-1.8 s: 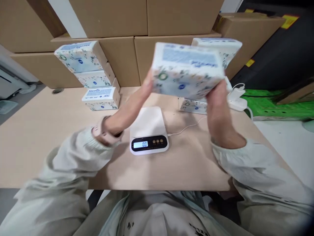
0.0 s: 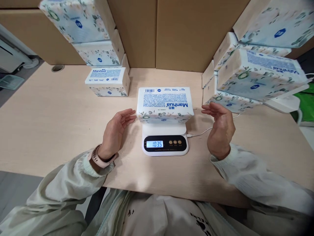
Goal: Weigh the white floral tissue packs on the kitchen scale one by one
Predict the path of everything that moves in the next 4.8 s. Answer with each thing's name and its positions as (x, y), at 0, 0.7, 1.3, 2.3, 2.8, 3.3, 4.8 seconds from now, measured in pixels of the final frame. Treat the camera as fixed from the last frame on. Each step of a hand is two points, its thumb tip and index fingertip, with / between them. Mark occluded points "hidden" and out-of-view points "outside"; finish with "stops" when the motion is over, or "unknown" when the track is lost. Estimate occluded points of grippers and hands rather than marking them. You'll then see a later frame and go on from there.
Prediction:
white floral tissue pack: (164, 105) (164, 105) (164, 105) (90, 63) (95, 67) stops
white floral tissue pack: (260, 75) (260, 75) (260, 75) (260, 75) (260, 75) (211, 79) (60, 33)
left hand: (120, 112)/(133, 111) (120, 111)/(131, 111) (122, 110)/(135, 102) unknown
right hand: (220, 117)/(211, 104) (220, 117)/(210, 104) (211, 116)/(200, 105) (107, 61)/(120, 55) unknown

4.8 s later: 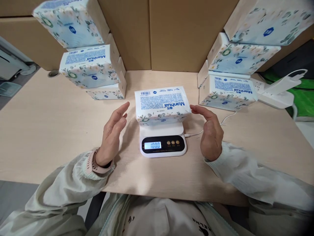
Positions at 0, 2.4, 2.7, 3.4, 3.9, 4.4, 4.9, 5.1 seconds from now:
white floral tissue pack: (228, 92) (228, 92) (226, 86) (163, 109) stops
left hand: (125, 117)/(129, 104) (205, 62)/(208, 74) unknown
right hand: (205, 122)/(195, 106) (274, 86)/(264, 86) (255, 90)/(252, 80) (214, 117)/(212, 99) (210, 124)/(205, 108) (210, 125)/(203, 109) (203, 130)/(199, 109) (202, 130)/(198, 109)

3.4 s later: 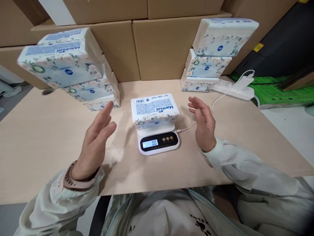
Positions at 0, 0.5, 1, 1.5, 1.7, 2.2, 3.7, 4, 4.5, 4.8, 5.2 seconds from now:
white floral tissue pack: (155, 111) (155, 111) (155, 111) (155, 111) (155, 111) (155, 108) (164, 79) stops
white floral tissue pack: (225, 37) (225, 37) (225, 37) (225, 37) (225, 37) (225, 37) (201, 9) (153, 97) (157, 108) stops
left hand: (115, 121)/(114, 103) (110, 121)/(125, 106) (109, 119)/(124, 107) (110, 119)/(126, 109) (111, 119)/(127, 109) (132, 91)/(150, 94) unknown
right hand: (195, 111)/(191, 98) (193, 117)/(188, 105) (193, 117)/(186, 106) (189, 122)/(183, 106) (189, 123)/(183, 107) (170, 108)/(170, 89) (223, 15)/outside (164, 124)/(180, 84) (192, 118)/(191, 100) (190, 119)/(189, 102) (192, 119)/(187, 103)

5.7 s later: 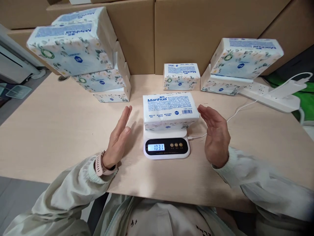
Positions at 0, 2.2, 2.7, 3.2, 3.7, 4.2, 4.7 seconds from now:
white floral tissue pack: (245, 58) (245, 58) (267, 38) (168, 112) stops
left hand: (129, 128)/(128, 107) (196, 25)/(193, 14) outside/(269, 10) (128, 130)/(143, 113) (114, 121)/(126, 110) (117, 121)/(130, 112) (118, 123)/(131, 114)
right hand: (212, 128)/(208, 109) (272, 42)/(272, 32) (305, 37)/(279, 29) (191, 133)/(196, 100) (209, 125)/(209, 105) (205, 127)/(204, 105) (205, 127)/(203, 106)

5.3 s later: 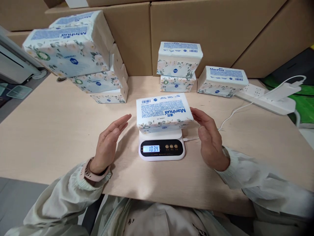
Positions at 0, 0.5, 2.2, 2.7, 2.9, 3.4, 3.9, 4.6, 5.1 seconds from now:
white floral tissue pack: (222, 81) (222, 81) (222, 81) (226, 82) (217, 83) (175, 91) (156, 111) stops
left hand: (119, 126)/(128, 116) (122, 128)/(129, 118) (167, 27)/(160, 18) unknown
right hand: (197, 130)/(194, 109) (197, 129)/(194, 109) (214, 45)/(228, 21) (251, 67)/(244, 70) unknown

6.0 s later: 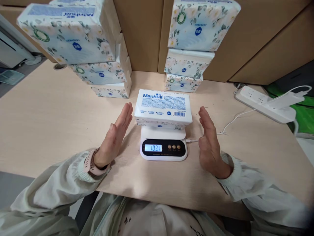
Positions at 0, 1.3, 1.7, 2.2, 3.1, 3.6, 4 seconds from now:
white floral tissue pack: (68, 35) (68, 35) (68, 35) (111, 69) (165, 112) stops
white floral tissue pack: (163, 109) (227, 95) (227, 86) stops
left hand: (111, 122)/(133, 104) (238, 76)/(226, 84) (231, 58)/(227, 49) unknown
right hand: (196, 140)/(203, 114) (231, 95)/(251, 77) (242, 94)/(251, 79) unknown

